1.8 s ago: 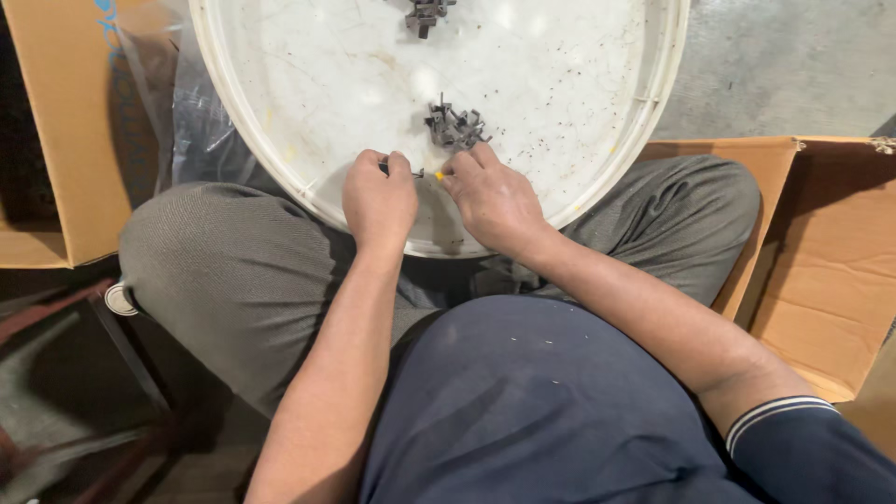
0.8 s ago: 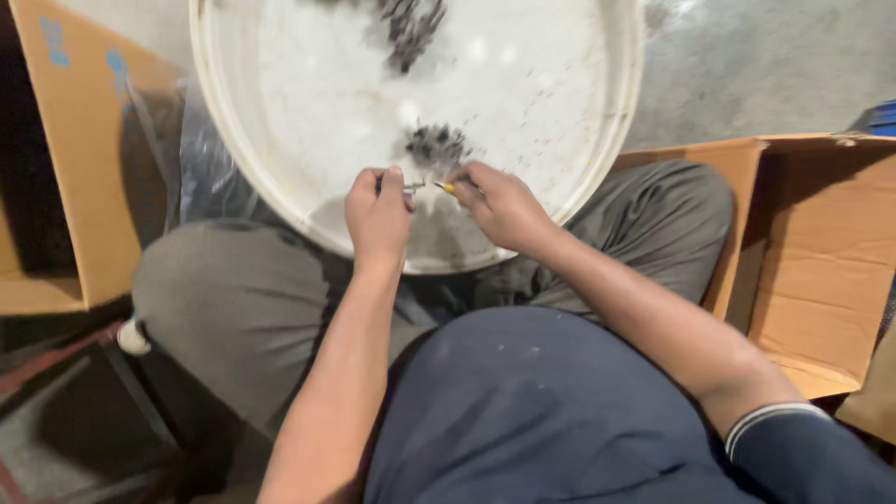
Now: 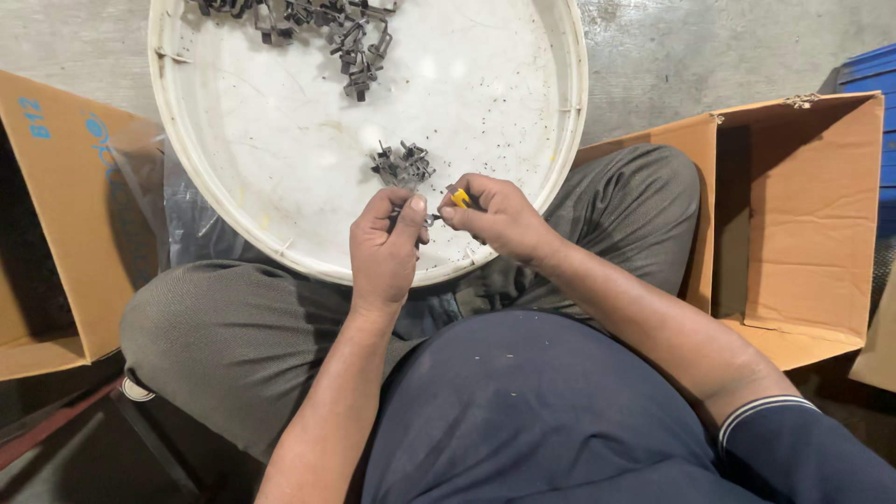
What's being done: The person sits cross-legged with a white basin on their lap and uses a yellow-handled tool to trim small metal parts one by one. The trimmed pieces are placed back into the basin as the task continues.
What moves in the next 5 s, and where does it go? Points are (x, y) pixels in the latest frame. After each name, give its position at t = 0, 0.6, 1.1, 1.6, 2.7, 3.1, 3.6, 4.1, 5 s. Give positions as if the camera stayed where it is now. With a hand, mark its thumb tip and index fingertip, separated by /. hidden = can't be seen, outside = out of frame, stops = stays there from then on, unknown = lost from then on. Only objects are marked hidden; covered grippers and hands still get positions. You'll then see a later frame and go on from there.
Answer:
yellow-handled cutter: (461, 199) (484, 204) (484, 199) (483, 202) (480, 204) (480, 196) (484, 195) (472, 191) (464, 228)
handful of small dark parts: (423, 218) (428, 210) (437, 213) (435, 219) (430, 218) (437, 211) (464, 222) (434, 222) (440, 234)
left hand: (420, 197)/(424, 203) (419, 195)/(425, 194) (420, 195)/(435, 209) (421, 194)/(436, 211) (446, 209)/(433, 209) (428, 199)/(432, 205) (456, 221)/(453, 227) (424, 200)/(432, 210) (433, 205)/(439, 216)
right hand: (447, 214)/(447, 212) (463, 211)/(454, 195) (459, 207)/(453, 195) (457, 214)/(452, 199) (461, 213)/(458, 208) (465, 197)/(455, 201) (463, 199)/(460, 202) (479, 191)/(460, 182) (439, 268)/(475, 233)

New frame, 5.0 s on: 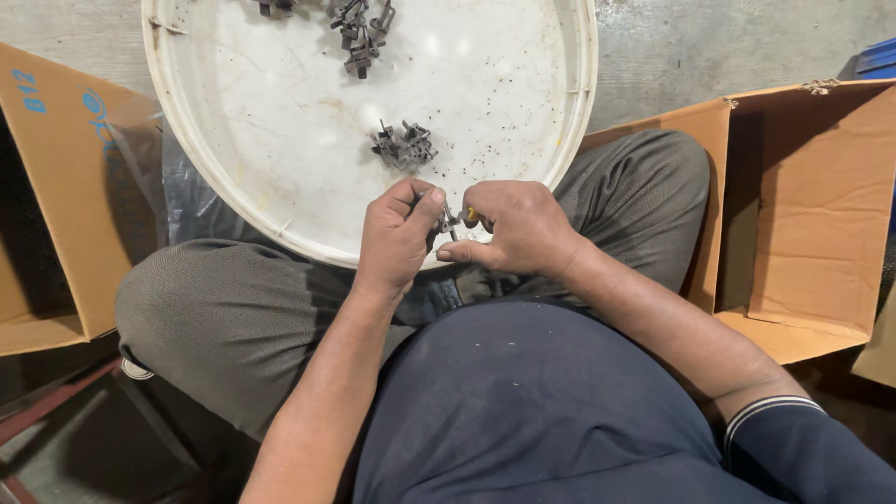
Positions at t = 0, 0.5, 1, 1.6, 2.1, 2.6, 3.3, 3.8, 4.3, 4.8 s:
yellow-handled cutter: (470, 216) (474, 211) (473, 211) (478, 227) hidden hidden (508, 193) (508, 193) (508, 195) (478, 200)
handful of small dark parts: (445, 221) (440, 217) (445, 223) (454, 224) (491, 204) (483, 203) (470, 202) (471, 201) (460, 222) (353, 255)
left hand: (440, 191)/(445, 202) (434, 184)/(438, 198) (436, 190)/(445, 195) (442, 188)/(450, 195) (477, 175)/(475, 166) (453, 180)/(467, 175) (459, 186)/(471, 192) (458, 185)/(472, 190) (455, 190)/(461, 188) (329, 217)/(305, 186)
right hand: (444, 256)/(482, 221) (446, 252)/(475, 216) (448, 263)/(480, 220) (449, 258)/(491, 230) (502, 192)/(508, 169) (459, 204)/(479, 179) (478, 214)/(513, 194) (473, 212)/(516, 198) (474, 213)/(475, 189) (458, 220)/(469, 203)

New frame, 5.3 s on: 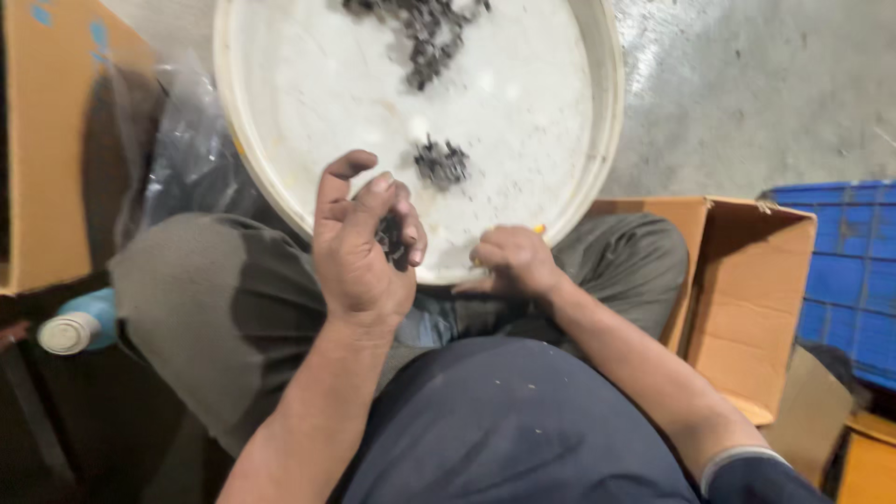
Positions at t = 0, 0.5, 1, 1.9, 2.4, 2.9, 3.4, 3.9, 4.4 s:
yellow-handled cutter: (510, 248) (552, 190) (533, 198) (485, 166) (501, 158) (490, 167) (537, 115) (514, 118) (503, 157)
handful of small dark parts: (392, 238) (416, 263) (426, 243) (403, 251) (398, 179) (399, 157) (463, 142) (462, 134) (471, 160)
round white basin: (419, 102) (415, 115) (414, 51) stops
left hand: (383, 183)/(371, 162) (409, 218)/(380, 196) (421, 208)/(381, 181) (417, 175)/(408, 165) (407, 113)/(404, 101) (407, 99)/(408, 125) (465, 140)/(469, 129) (456, 107)/(458, 131) (460, 167)/(469, 159)
right hand: (462, 286)/(487, 262) (453, 247)/(473, 197) (534, 213)/(526, 187) (473, 194)/(476, 172) (459, 165)/(458, 151) (495, 161)/(500, 153) (496, 146)/(492, 124) (512, 133)/(490, 105) (469, 199)/(490, 160)

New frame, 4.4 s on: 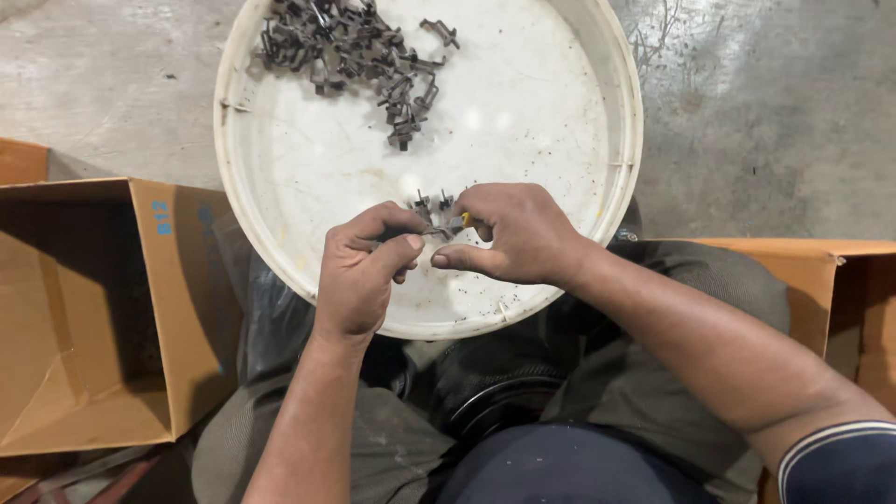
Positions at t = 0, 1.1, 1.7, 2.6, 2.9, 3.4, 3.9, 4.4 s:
yellow-handled cutter: (468, 220) (475, 203) (474, 210) (472, 212) (474, 218) (471, 213) (473, 213) hidden
handful of small dark parts: (427, 232) (438, 230) (438, 230) (436, 232) (435, 230) (431, 231) (430, 232) (449, 223)
left hand: (418, 241)/(426, 232) (432, 228)/(437, 223) (431, 227)/(438, 224) (430, 227)/(439, 226) (428, 226)/(438, 226) (422, 224)/(433, 224) (419, 226)/(430, 223) (442, 217)/(445, 210)
right hand: (439, 264)/(463, 225) (443, 232)/(484, 214) (441, 235)/(485, 218) (441, 237)/(486, 222) (441, 237)/(483, 224) (440, 237)/(484, 220) (438, 236)/(485, 219) (459, 229)/(499, 220)

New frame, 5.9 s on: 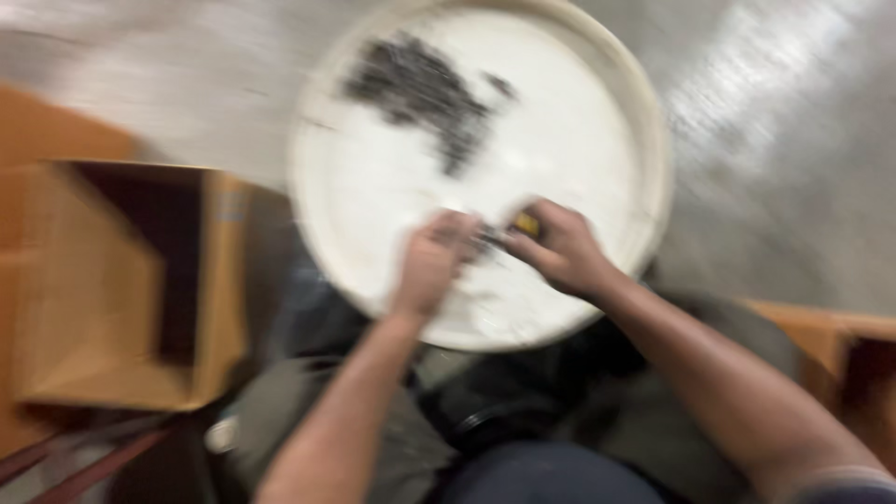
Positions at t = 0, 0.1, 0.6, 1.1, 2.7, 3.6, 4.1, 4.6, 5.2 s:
yellow-handled cutter: (525, 223) (530, 222) (518, 238) hidden hidden (531, 266) (531, 263) (529, 266) (561, 249)
handful of small dark parts: (483, 237) (483, 244) (486, 252) (539, 256) (497, 266) (502, 275) (499, 275) (500, 275) (481, 258)
left hand: (478, 230)/(481, 243) (467, 227)/(473, 248) (489, 223)/(490, 243) (535, 236)/(539, 225) (496, 236)/(502, 243) (501, 245)/(503, 264) (499, 245)/(503, 261) (502, 247)/(507, 261) (486, 245)/(488, 253)
right hand: (511, 248)/(521, 237) (506, 258)/(520, 226) (494, 264)/(529, 249) (536, 266)/(559, 262) (517, 286)/(541, 255) (503, 307)/(544, 278) (502, 303)/(545, 275) (501, 306)/(545, 279) (500, 293)/(546, 280)

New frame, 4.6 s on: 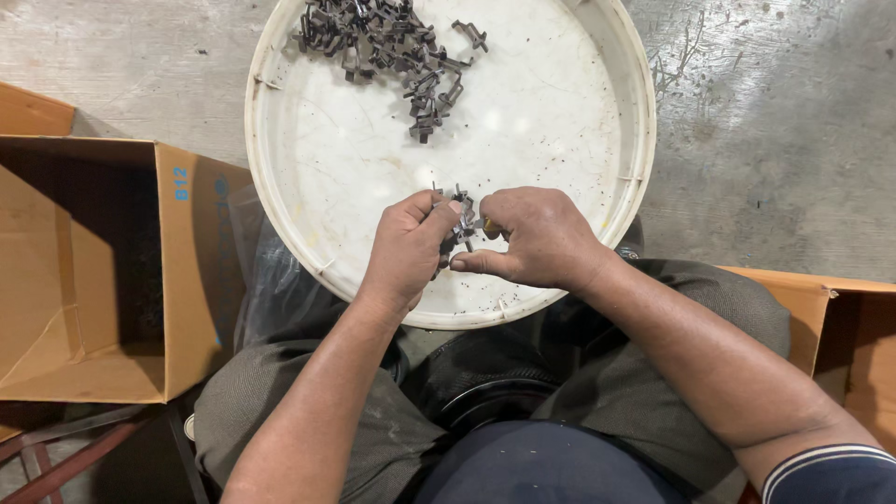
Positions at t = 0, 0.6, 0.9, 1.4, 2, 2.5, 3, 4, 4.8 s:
yellow-handled cutter: (487, 224) (525, 205) (539, 198) (551, 209) (524, 208) (508, 239) (508, 253) (516, 229) (513, 230)
handful of small dark parts: (456, 235) (441, 220) (515, 210) (525, 213) (479, 239) stops
left hand: (457, 205)/(464, 220) (446, 204)/(449, 213) (505, 191)/(509, 195) (517, 188)/(521, 203) (469, 225)/(477, 226) (468, 221)/(476, 229) (467, 218)/(476, 224) (473, 225)/(476, 255) (474, 227)/(479, 255)
right hand: (457, 269)/(505, 238) (457, 256)/(508, 239) (506, 233)/(546, 213) (532, 228)/(559, 225) (505, 248)/(512, 225) (488, 291)/(508, 250) (481, 286)/(515, 252) (482, 255)/(527, 237) (481, 256)/(528, 236)

